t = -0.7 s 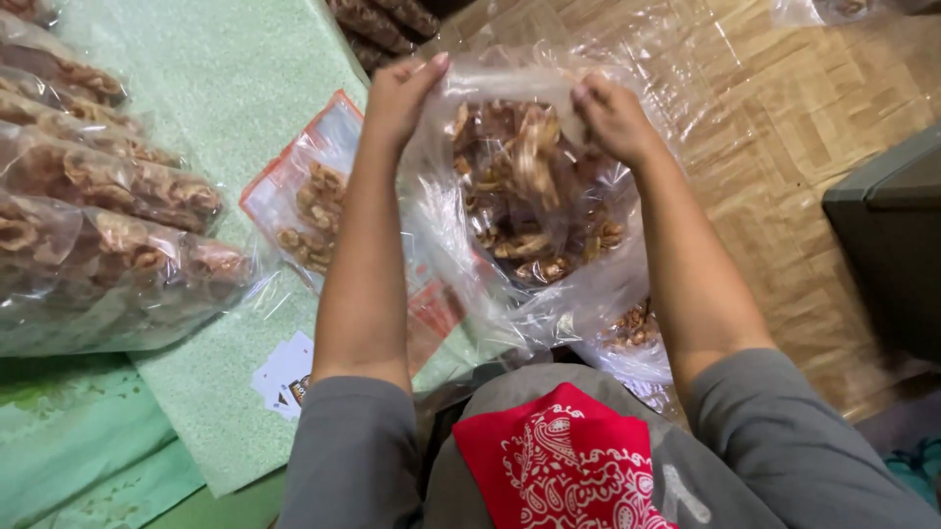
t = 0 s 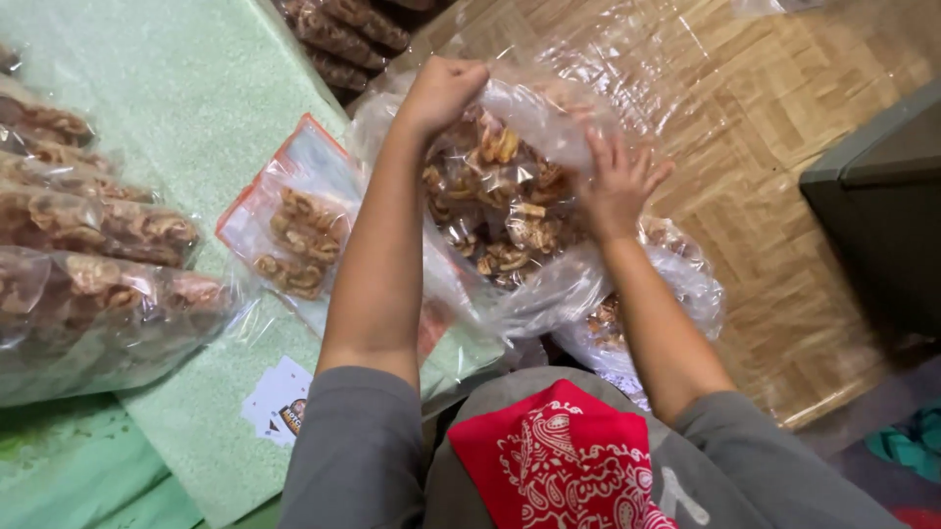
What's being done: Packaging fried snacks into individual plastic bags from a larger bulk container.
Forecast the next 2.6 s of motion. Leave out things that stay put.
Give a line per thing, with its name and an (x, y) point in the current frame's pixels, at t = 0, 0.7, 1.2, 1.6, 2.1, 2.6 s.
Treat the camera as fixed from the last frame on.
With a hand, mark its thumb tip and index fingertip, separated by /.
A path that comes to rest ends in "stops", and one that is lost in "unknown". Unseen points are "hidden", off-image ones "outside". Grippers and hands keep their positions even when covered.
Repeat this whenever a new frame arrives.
large clear plastic bag of snack packets: (497, 198) (514, 185) (518, 179) (506, 186) stops
small clear packet of fried snacks: hidden (507, 255) (518, 254) (499, 219) (490, 232) (476, 218)
left hand: (482, 71)/(461, 94) (556, 320)/(548, 303) (507, 289)/(491, 287) (505, 218)/(486, 204) (478, 240)/(475, 238) (454, 241)/(452, 226)
right hand: (568, 169)/(586, 153) (656, 141)/(687, 126) (575, 252)/(576, 238) (530, 264)/(545, 225) (573, 248)/(572, 232) (530, 215)/(535, 203)

